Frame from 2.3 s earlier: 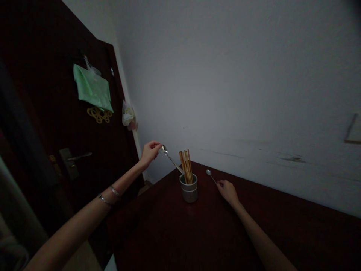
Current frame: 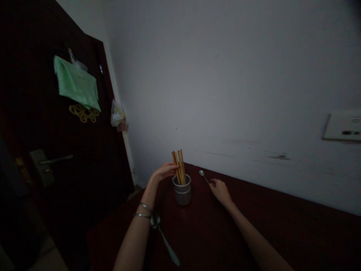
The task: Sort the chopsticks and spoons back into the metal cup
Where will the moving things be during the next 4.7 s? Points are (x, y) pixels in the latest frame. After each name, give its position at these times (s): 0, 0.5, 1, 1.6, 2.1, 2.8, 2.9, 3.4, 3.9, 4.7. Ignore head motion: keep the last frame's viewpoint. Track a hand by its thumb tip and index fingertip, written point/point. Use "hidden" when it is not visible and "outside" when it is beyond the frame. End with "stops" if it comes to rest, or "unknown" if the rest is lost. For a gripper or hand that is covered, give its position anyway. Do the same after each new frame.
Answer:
wooden chopstick: hidden hidden hidden (182, 164) (186, 145) (245, 191) (241, 199) (234, 206) (232, 207) (228, 197)
wooden chopstick: hidden hidden hidden (177, 166) (174, 162) (189, 183) (200, 199) (204, 228) (204, 233) (204, 237)
left hand: (180, 167)/(182, 167) (181, 168)/(181, 168) (182, 167)/(183, 168) (181, 166)/(182, 168) (176, 157)/(179, 160) (194, 160)/(195, 163) (208, 176)/(209, 180) (212, 211)/(209, 214) (212, 214)/(209, 218) (213, 213)/(206, 217)
right hand: (211, 183)/(209, 181) (206, 167)/(204, 165) (180, 147)/(181, 148) (182, 148)/(180, 148) (189, 127)/(188, 123) (233, 159)/(231, 158) (231, 168)/(230, 168) (226, 180)/(225, 181) (225, 182)/(225, 180) (223, 188)/(225, 181)

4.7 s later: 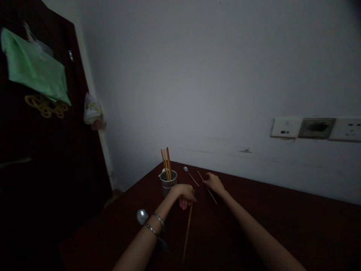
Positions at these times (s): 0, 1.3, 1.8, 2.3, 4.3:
wooden chopstick: (208, 188) (203, 180) (208, 186) stops
left hand: (196, 203)/(191, 206) (169, 165)/(168, 163) (168, 165)/(169, 166) unknown
right hand: (204, 181)/(205, 175) (205, 183)/(203, 180) (209, 177)/(207, 175) (172, 163)/(173, 165) (138, 256)/(135, 253)

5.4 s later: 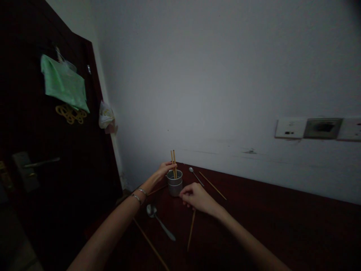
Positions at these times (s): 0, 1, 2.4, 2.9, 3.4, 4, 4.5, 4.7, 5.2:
metal cup: (175, 183) (175, 183) hidden hidden (181, 165) stops
light wooden chopstick: (173, 165) (177, 147) (201, 175) (196, 182) (195, 184) (182, 187) (151, 176) (147, 179) (151, 180)
light wooden chopstick: (175, 165) (179, 148) (202, 175) (197, 182) (196, 184) (184, 188) (181, 199) stops
left hand: (177, 166)/(178, 166) (180, 137)/(181, 139) unknown
right hand: (183, 198)/(179, 201) (190, 158)/(187, 156) (201, 175)/(201, 180) (195, 182)/(196, 186) (194, 185)/(194, 189) (182, 188)/(183, 192) (181, 203)/(181, 202) (184, 204)/(183, 202) (180, 202)/(180, 200)

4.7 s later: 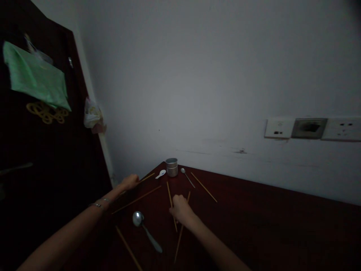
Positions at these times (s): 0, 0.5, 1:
left hand: (139, 184)/(138, 184) (142, 185)/(142, 186) (150, 166)/(151, 163)
right hand: (174, 210)/(172, 208) (169, 207)/(170, 205) (188, 199)/(189, 202)

